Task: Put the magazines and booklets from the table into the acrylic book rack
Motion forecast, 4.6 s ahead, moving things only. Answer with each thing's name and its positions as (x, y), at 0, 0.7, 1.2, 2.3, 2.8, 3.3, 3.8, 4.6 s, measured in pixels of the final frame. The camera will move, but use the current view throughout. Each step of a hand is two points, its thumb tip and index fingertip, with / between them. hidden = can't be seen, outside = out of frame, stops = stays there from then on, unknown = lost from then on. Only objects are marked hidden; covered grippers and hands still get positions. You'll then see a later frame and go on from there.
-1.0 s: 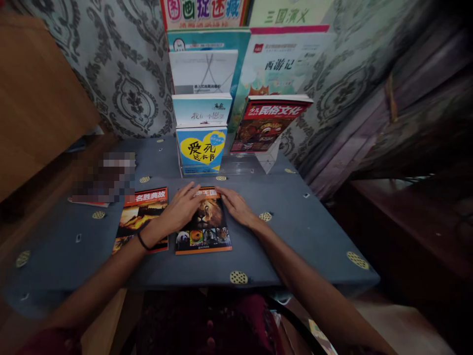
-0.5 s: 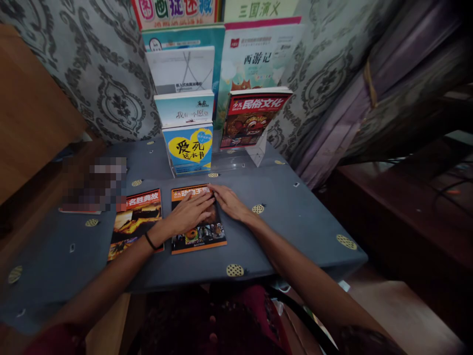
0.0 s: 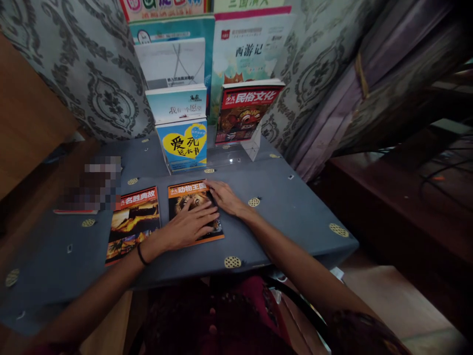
left hand: (213, 228)/(220, 215) (218, 253)/(228, 237) (178, 197)/(189, 192) (170, 196)/(182, 192) (169, 196)/(181, 192) (170, 196)/(181, 191) (170, 194)/(178, 187) (180, 182)/(179, 183)
right hand: (211, 190)/(201, 183) (209, 191)/(201, 182) (203, 196)/(197, 188) (180, 270)/(165, 248) (212, 245)/(198, 223) (195, 198)/(196, 186) (201, 200)/(200, 189) (203, 191)/(207, 175)

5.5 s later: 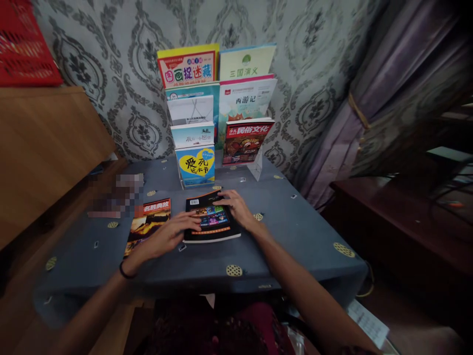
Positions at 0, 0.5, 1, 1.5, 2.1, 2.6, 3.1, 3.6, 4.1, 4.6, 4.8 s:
left hand: (183, 231)/(201, 230) (183, 219)/(193, 216) (181, 219)/(192, 217) (181, 219)/(192, 214) (182, 219)/(193, 213) (183, 219)/(193, 213) (202, 222)/(205, 211) (219, 237)/(227, 225) (233, 255)/(240, 236) (234, 267)/(243, 249) (229, 263)/(237, 249)
right hand: (223, 203)/(213, 203) (199, 208)/(188, 202) (180, 210)/(178, 205) (195, 209)/(198, 197) (209, 205)/(212, 194) (213, 214)/(211, 199) (217, 209)/(210, 203) (221, 205)/(211, 200) (220, 205)/(211, 203) (216, 211)/(210, 207) (214, 213)/(209, 208)

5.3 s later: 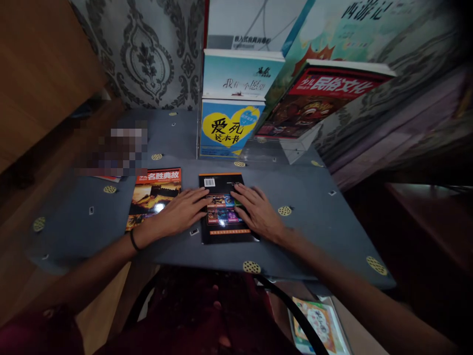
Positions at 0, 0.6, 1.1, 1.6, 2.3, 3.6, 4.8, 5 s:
lion-cover animal magazine: (225, 206) (225, 206) (225, 206) (246, 192) (360, 102) (321, 96) (308, 105) (309, 105)
left hand: (205, 212)/(212, 201) (197, 211)/(214, 203) (212, 213)/(228, 210) (203, 184)/(228, 178) (316, 96)/(307, 105) (295, 90)/(298, 69) (282, 104)/(280, 91) (282, 104)/(281, 92)
right hand: (236, 208)/(228, 195) (224, 247)/(209, 232) (239, 233)/(233, 210) (310, 195)/(266, 187) (417, 101)/(392, 107) (367, 93)/(351, 91) (335, 112)/(335, 93) (335, 113)/(335, 92)

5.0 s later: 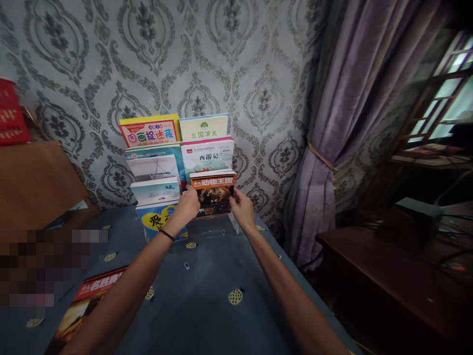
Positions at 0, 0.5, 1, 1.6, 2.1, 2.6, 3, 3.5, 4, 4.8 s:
red landmarks magazine with Great Wall cover: (87, 309) (87, 309) (87, 309) (114, 322) (149, 332) (149, 326) stops
left hand: (194, 199)/(192, 192) (196, 202)/(192, 192) (174, 262)/(185, 250) (105, 306)/(112, 289) (130, 300)/(138, 267) (135, 305)/(145, 272) (140, 304)/(155, 280) (156, 292)/(169, 272) (142, 279)/(155, 262) (144, 282)/(156, 267)

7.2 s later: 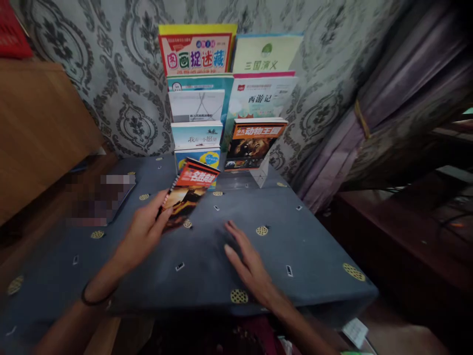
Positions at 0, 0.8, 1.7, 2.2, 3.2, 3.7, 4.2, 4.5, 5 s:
red landmarks magazine with Great Wall cover: (185, 194) (199, 232) (196, 233) (195, 235) (197, 212) (202, 236) (200, 236) (200, 233) (199, 221)
left hand: (176, 211)/(182, 195) (188, 266)/(197, 258) (186, 252)/(194, 237) (187, 229)/(188, 214) (168, 228)/(176, 223) (178, 233)/(178, 235) (191, 210)/(195, 203) (189, 206)/(186, 198) (184, 200)/(185, 200)
right hand: (228, 248)/(225, 224) (155, 255)/(154, 237) (200, 217)/(198, 206) (220, 235)/(217, 219) (237, 215)/(226, 202) (218, 217)/(210, 215) (216, 202)/(217, 207) (215, 196)/(219, 202) (213, 212)/(209, 215)

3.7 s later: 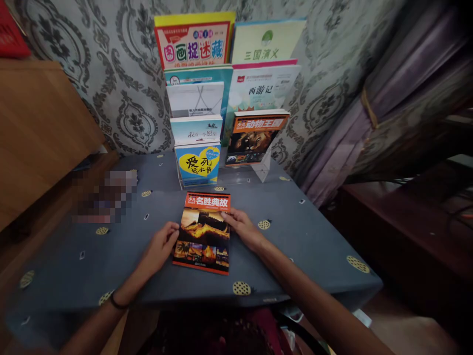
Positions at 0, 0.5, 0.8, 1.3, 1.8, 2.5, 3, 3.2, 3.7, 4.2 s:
red landmarks magazine with Great Wall cover: (204, 231) (202, 231) (203, 228) (201, 216) (208, 207) (269, 140) (274, 118) (271, 122) (269, 122) (262, 132)
left hand: (181, 228)/(181, 231) (193, 205)/(197, 199) (191, 201)/(187, 194) (186, 196)/(187, 196) (186, 192)/(190, 190) (246, 139)/(243, 143) (247, 118)/(248, 116) (245, 122)/(245, 127) (248, 122)/(247, 125) (245, 125)/(245, 127)
right hand: (219, 211)/(212, 211) (217, 197)/(219, 203) (217, 191)/(221, 198) (214, 207)/(211, 210) (224, 202)/(220, 205) (292, 143)/(282, 139) (292, 119)/(287, 113) (290, 124)/(283, 119) (285, 124)/(281, 119) (277, 131)/(273, 126)

